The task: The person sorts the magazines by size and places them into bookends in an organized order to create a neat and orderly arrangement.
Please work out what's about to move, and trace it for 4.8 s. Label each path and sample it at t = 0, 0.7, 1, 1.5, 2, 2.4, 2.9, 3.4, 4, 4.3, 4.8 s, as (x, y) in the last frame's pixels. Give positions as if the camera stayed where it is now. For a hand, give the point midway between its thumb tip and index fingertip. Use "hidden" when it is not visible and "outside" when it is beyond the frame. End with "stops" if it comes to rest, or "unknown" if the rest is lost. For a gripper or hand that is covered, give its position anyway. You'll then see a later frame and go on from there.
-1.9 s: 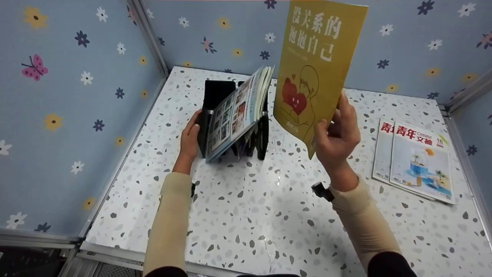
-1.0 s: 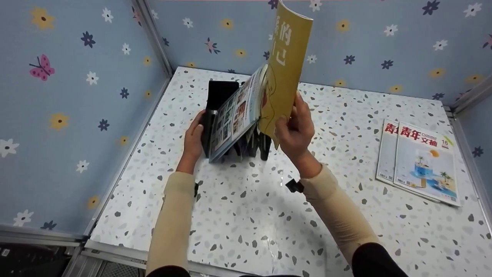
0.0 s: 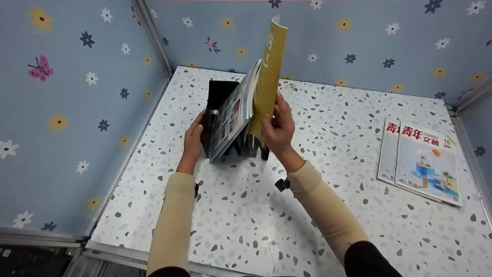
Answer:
yellow magazine with hearts: (267, 82) (256, 89) (248, 89) (249, 97) (249, 101) (251, 103) stops
right hand: (266, 102) (253, 107) (248, 108) (247, 112) (247, 117) (245, 119) (246, 122) (246, 123) (247, 125) stops

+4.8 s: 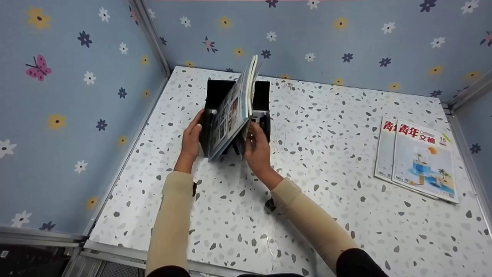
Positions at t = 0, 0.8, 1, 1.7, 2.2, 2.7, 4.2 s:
yellow magazine with hearts: (251, 104) (266, 111) (265, 110) (264, 109) (265, 109) (266, 114) (266, 117)
right hand: (242, 126) (243, 133) (243, 136) (243, 130) (244, 131) (244, 136) (298, 131)

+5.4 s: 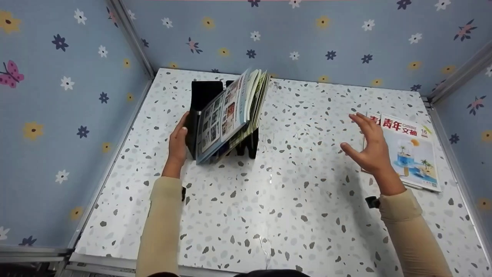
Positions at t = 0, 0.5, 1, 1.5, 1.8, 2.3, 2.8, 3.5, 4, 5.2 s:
white magazine with dark back cover: (411, 152) (411, 152) (411, 152) (411, 152) (411, 152) (410, 152) (410, 152) (410, 150) (411, 149) (397, 139)
right hand: (340, 128) (359, 131) (370, 143) (374, 155) (374, 157) (373, 160) (373, 159) (375, 156) (374, 152) (388, 140)

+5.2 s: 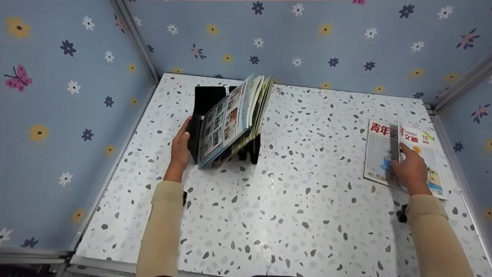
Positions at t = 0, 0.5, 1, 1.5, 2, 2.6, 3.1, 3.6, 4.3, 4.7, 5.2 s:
white magazine with dark back cover: (399, 146) (413, 136) (414, 125) (399, 116) (376, 110) (346, 99) (317, 86) (289, 71) (269, 67) (264, 70) (264, 75)
right hand: (391, 147) (404, 145) (406, 136) (399, 127) (381, 120) (351, 115) (325, 109) (298, 103) (272, 94) (266, 96) (263, 104)

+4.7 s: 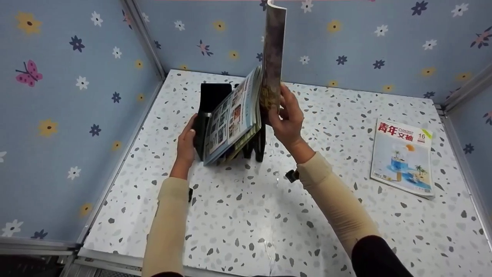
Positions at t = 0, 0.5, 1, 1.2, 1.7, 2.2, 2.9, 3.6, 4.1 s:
white magazine with dark back cover: (271, 68) (272, 73) (264, 77) (267, 81) (267, 88) (269, 96) (272, 101) (275, 103) (277, 104)
right hand: (273, 94) (270, 102) (264, 107) (265, 108) (261, 111) (261, 118) (261, 125) (264, 130) (263, 130)

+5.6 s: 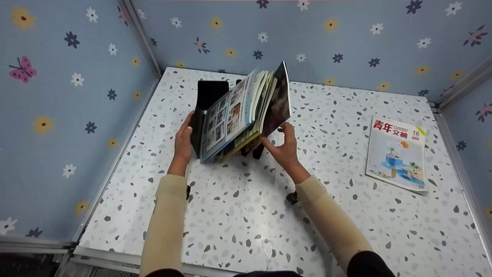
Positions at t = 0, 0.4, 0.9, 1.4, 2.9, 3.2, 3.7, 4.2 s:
right hand: (263, 127) (271, 128) (283, 129) (301, 131) (349, 152) (355, 155) (359, 158) (362, 160)

